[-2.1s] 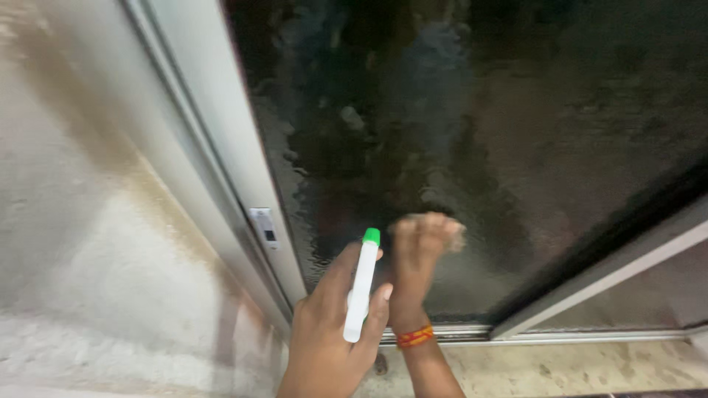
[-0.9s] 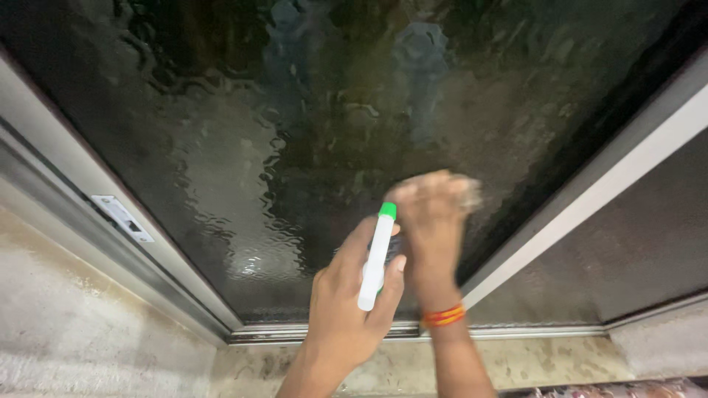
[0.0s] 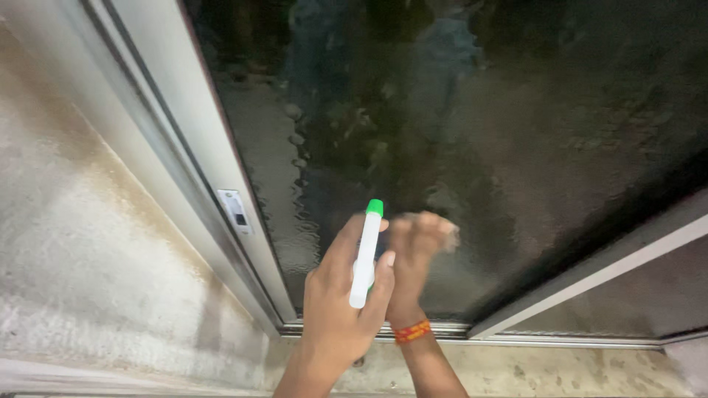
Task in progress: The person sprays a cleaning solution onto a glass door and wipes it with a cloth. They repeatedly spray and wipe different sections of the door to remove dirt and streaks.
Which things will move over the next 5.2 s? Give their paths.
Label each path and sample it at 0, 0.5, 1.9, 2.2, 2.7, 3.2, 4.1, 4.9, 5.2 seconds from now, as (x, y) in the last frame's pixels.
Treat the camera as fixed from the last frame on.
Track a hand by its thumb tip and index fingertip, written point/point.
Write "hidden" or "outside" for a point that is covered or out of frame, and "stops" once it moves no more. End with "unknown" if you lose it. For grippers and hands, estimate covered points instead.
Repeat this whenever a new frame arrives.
white spray bottle with green nozzle: (364, 263) (239, 288) (429, 251) (450, 244) (485, 229) (523, 223) (372, 259) (225, 284) (205, 288)
small grey-beige cloth: (427, 232) (329, 227) (463, 221) (581, 187) (614, 182) (611, 174) (550, 180) (305, 218) (353, 187)
left hand: (388, 259)/(371, 218) (269, 277)/(256, 225) (456, 242)/(441, 207) (474, 235)/(456, 204) (505, 220)/(490, 190) (543, 210)/(527, 185) (391, 235)/(378, 208) (249, 263)/(234, 232) (231, 269)/(222, 238)
right hand: (385, 240)/(403, 209) (308, 255)/(290, 227) (416, 240)/(426, 208) (521, 203)/(573, 176) (551, 198)/(614, 172) (544, 195)/(600, 166) (487, 196)/(541, 169) (282, 253)/(265, 215) (324, 207)/(327, 173)

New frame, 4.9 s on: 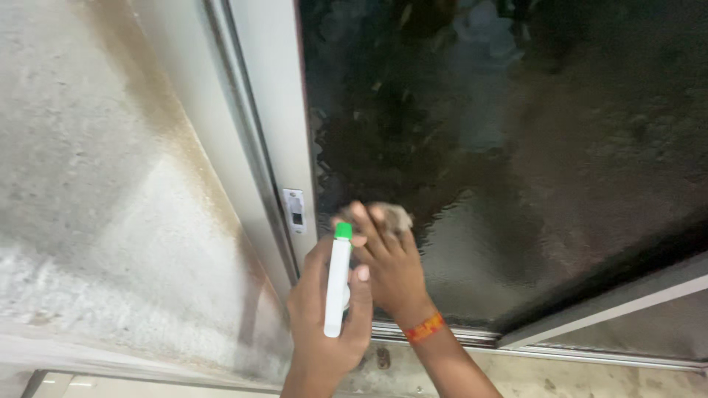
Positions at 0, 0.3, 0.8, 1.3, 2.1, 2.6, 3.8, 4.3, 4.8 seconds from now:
white spray bottle with green nozzle: (337, 287) (313, 290) (314, 294) (352, 285) (439, 268) (529, 258) (624, 248) (568, 250) (456, 261)
small grey-beige cloth: (378, 221) (449, 192) (451, 201) (510, 223) (431, 209) (572, 197) (587, 219) (567, 215) (471, 210)
left hand: (361, 268)/(344, 236) (337, 272)/(327, 241) (335, 278)/(322, 245) (373, 271)/(364, 243) (458, 251)/(449, 225) (546, 248)/(528, 216) (637, 244)/(624, 208) (580, 241)/(570, 211) (473, 241)/(466, 220)
right hand: (353, 255)/(342, 217) (409, 211)/(428, 178) (430, 225)/(418, 187) (474, 223)/(500, 190) (415, 245)/(411, 218) (523, 209)/(552, 184) (559, 237)/(574, 208) (533, 233)/(539, 205) (441, 213)/(454, 193)

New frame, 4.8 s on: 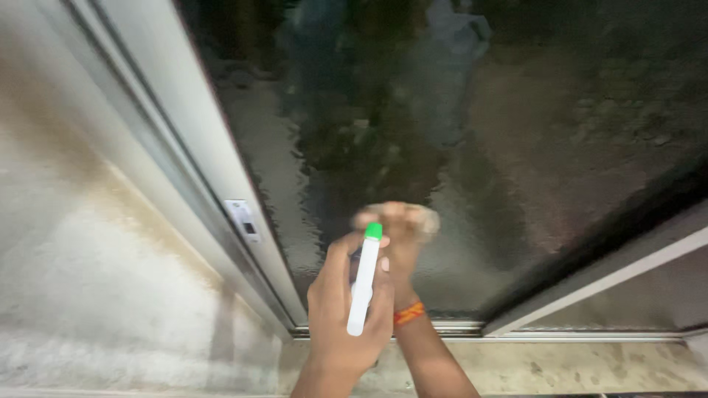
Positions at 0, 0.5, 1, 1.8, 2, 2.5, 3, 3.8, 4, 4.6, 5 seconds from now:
white spray bottle with green nozzle: (362, 286) (304, 323) (389, 301) (486, 256) (499, 245) (542, 237) (459, 256) (289, 318) (292, 314) (406, 287) (481, 264)
small grey-beige cloth: (399, 222) (315, 250) (493, 255) (468, 211) (620, 187) (607, 192) (525, 180) (320, 214) (440, 217) (537, 213) (525, 212)
left hand: (381, 264)/(373, 241) (322, 297)/(313, 263) (408, 283)/(394, 253) (501, 236)/(488, 211) (513, 229)/(501, 206) (551, 224)/(543, 196) (479, 232)/(463, 210) (321, 279)/(310, 254) (322, 280)/(316, 258) (427, 260)/(414, 235) (496, 242)/(486, 217)
right hand: (371, 227)/(379, 206) (331, 254)/(312, 245) (456, 254)/(497, 236) (444, 243)/(442, 228) (567, 196)/(614, 170) (561, 199)/(603, 181) (483, 194)/(498, 171) (310, 249)/(283, 220) (392, 239)/(394, 207) (494, 224)/(521, 190) (491, 234)/(492, 200)

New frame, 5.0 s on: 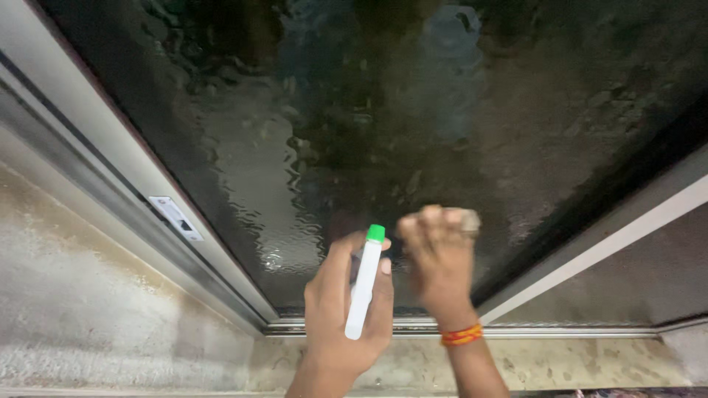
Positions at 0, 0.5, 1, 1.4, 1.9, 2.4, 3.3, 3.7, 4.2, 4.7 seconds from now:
white spray bottle with green nozzle: (363, 290) (437, 261) (452, 271) (387, 281) (277, 297) (173, 325) (96, 372) (82, 389) (70, 368) (85, 374)
small grey-beige cloth: (444, 224) (484, 218) (462, 229) (472, 204) (410, 190) (336, 204) (301, 252) (195, 233) (188, 239) (213, 206)
left hand: (381, 265)/(372, 239) (456, 237)/(446, 214) (459, 245)/(450, 214) (397, 262)/(387, 227) (294, 272)/(286, 243) (192, 297)/(185, 264) (123, 332)/(116, 301) (107, 348)/(95, 320) (93, 346)/(66, 310) (96, 352)/(74, 320)
right hand: (414, 247)/(407, 214) (456, 237)/(457, 207) (433, 249)/(435, 221) (421, 214)/(449, 185) (379, 187)/(383, 160) (293, 222)/(320, 186) (269, 272)/(270, 241) (187, 263)/(160, 227) (180, 278)/(139, 246) (200, 229)/(151, 208)

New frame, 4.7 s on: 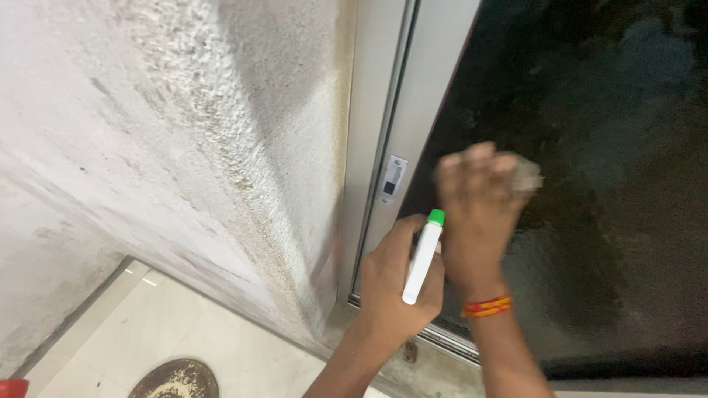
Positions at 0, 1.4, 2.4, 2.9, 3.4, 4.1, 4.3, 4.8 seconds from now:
white spray bottle with green nozzle: (420, 264) (584, 278) outside outside (628, 277) (469, 246) (446, 246) (488, 254)
small grey-beige cloth: (496, 177) (687, 215) outside outside (619, 234) (620, 225) (534, 178) (604, 224)
left hand: (431, 252)/(428, 222) (595, 265)/(602, 233) outside outside (639, 263)/(648, 234) (486, 231)/(487, 211) (466, 226)/(468, 210) (507, 233)/(511, 218)
right hand: (453, 190)/(454, 160) (612, 224)/(653, 191) (664, 282)/(683, 258) (676, 280)/(692, 258) (569, 241)/(597, 217) (567, 227)/(581, 196) (478, 196)/(492, 159) (562, 235)/(575, 204)

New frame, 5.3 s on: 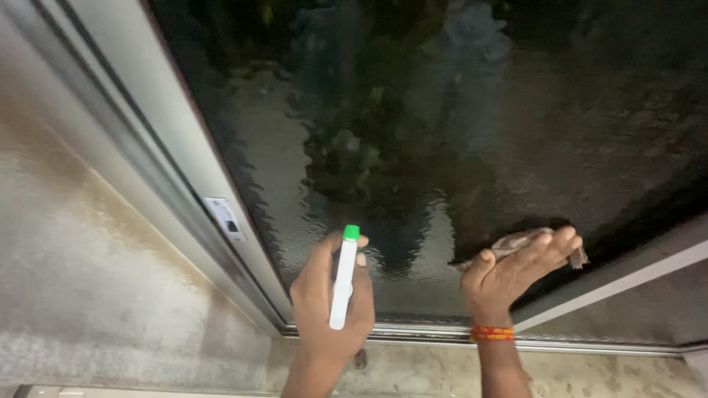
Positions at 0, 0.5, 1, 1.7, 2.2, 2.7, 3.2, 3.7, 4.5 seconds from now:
white spray bottle with green nozzle: (343, 285) (464, 259) (485, 260) (315, 298) (152, 356) (106, 373) (139, 352) (157, 362) (148, 340)
small grey-beige cloth: (525, 248) (601, 198) (613, 206) (499, 239) (310, 266) (246, 248) (234, 235) (266, 201) (280, 246)
left hand: (356, 258)/(349, 237) (474, 241)/(473, 214) (494, 244)/(494, 218) (329, 268)/(324, 247) (172, 322)/(161, 293) (127, 337)/(124, 310) (154, 324)/(142, 291) (172, 340)/(146, 308) (158, 313)/(136, 282)
right hand: (486, 250)/(543, 233) (552, 206)/(623, 188) (563, 217)/(617, 192) (462, 237)/(497, 215) (299, 282)/(272, 257) (227, 275)/(208, 245) (228, 271)/(204, 236) (257, 223)/(227, 193) (266, 269)/(244, 244)

